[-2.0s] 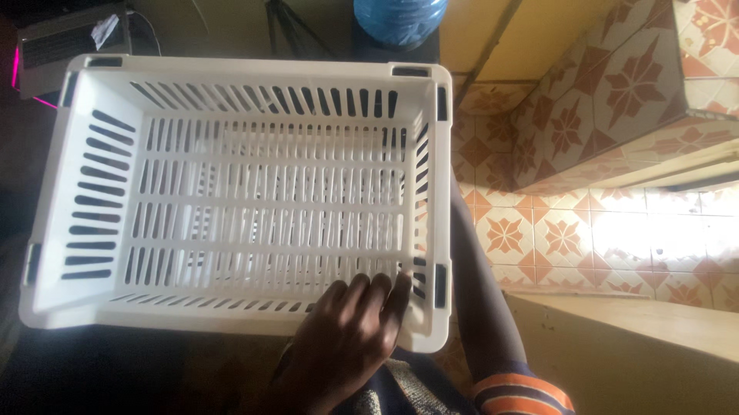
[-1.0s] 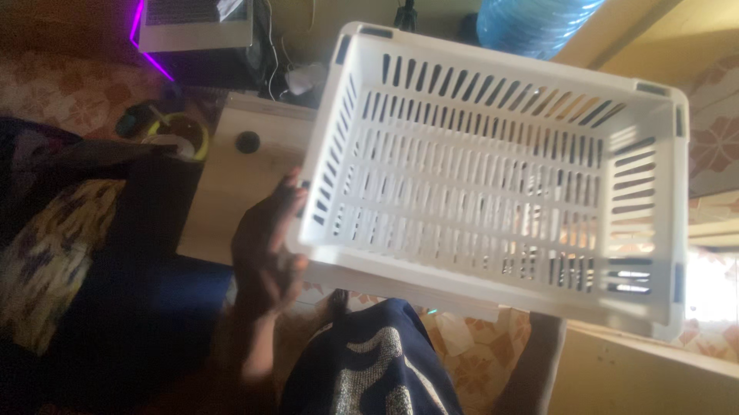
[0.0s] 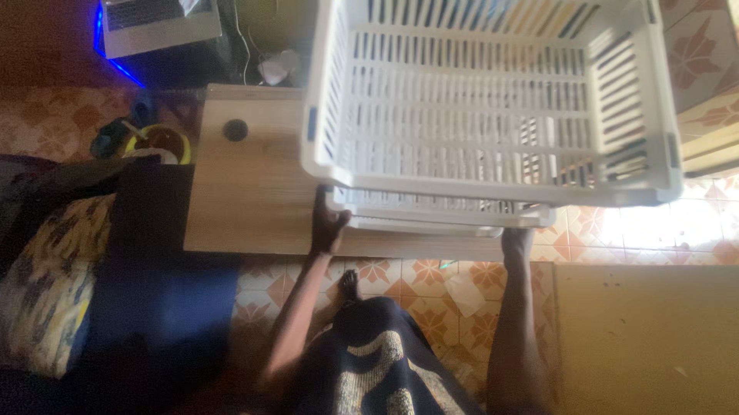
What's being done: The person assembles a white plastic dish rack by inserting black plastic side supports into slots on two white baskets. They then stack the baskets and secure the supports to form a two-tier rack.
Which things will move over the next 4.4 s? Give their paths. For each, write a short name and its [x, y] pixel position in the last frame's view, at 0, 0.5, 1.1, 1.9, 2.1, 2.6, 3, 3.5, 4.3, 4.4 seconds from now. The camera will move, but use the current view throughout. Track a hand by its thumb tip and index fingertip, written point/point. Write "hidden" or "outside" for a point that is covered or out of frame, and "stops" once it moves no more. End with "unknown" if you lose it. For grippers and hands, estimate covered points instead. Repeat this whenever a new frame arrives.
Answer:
white tiered plastic basket rack with black supports: [468, 121] [421, 111] [416, 92] [407, 98] [403, 110] [379, 129] [408, 146] [409, 140] [403, 114] [410, 116]
left hand: [347, 214]/[335, 185] [312, 147]/[306, 136] [314, 135]/[307, 119] [377, 215]/[342, 195] [393, 231]/[374, 209] [296, 199]/[281, 178] [332, 191]/[301, 153] [340, 199]/[308, 149] [422, 258]/[378, 208] [381, 221]/[338, 189]
right hand: [510, 211]/[518, 206] [492, 190]/[498, 176] [499, 172]/[492, 172] [371, 223]/[397, 186] [356, 216]/[358, 211] [409, 235]/[408, 232] [470, 198]/[470, 186] [483, 179]/[478, 164] [393, 206]/[442, 172] [407, 206]/[453, 175]

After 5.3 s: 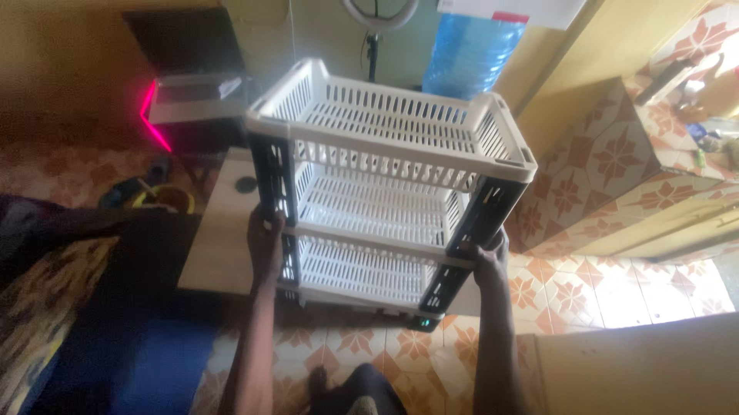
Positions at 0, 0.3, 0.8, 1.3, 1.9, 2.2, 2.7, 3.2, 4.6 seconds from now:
white tiered plastic basket rack with black supports: [381, 202] [379, 201] [370, 181] [370, 174] [387, 182] [381, 180] [383, 192] [380, 182] [430, 199]
left hand: [282, 214]/[272, 201] [286, 207]/[285, 199] [310, 242]/[288, 229] [343, 264]/[322, 249] [321, 209]/[284, 181] [320, 211]/[307, 197] [346, 238]/[332, 218] [322, 223]/[324, 233] [362, 218]/[369, 215]
right hand: [464, 246]/[474, 225] [464, 237]/[474, 217] [457, 200]/[479, 181] [319, 258]/[366, 214] [365, 269]/[392, 233] [394, 275]/[416, 237] [447, 246]/[457, 215] [445, 231]/[456, 201] [472, 272]/[488, 248]

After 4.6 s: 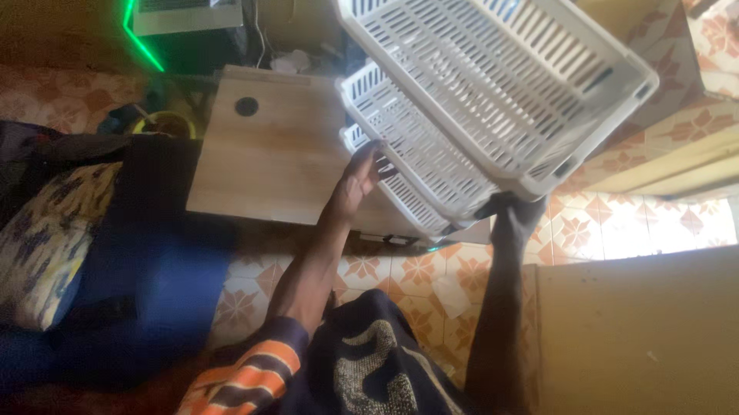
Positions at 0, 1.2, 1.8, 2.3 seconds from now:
white tiered plastic basket rack with black supports: [468, 115] [431, 97] [435, 101] [437, 86]
left hand: [385, 140]/[391, 138] [389, 167]/[390, 164] [379, 163]/[385, 169] [373, 187]/[376, 178]
right hand: [502, 198]/[522, 173] [521, 128]/[615, 97] [542, 132]/[598, 100] [571, 154]/[600, 98]

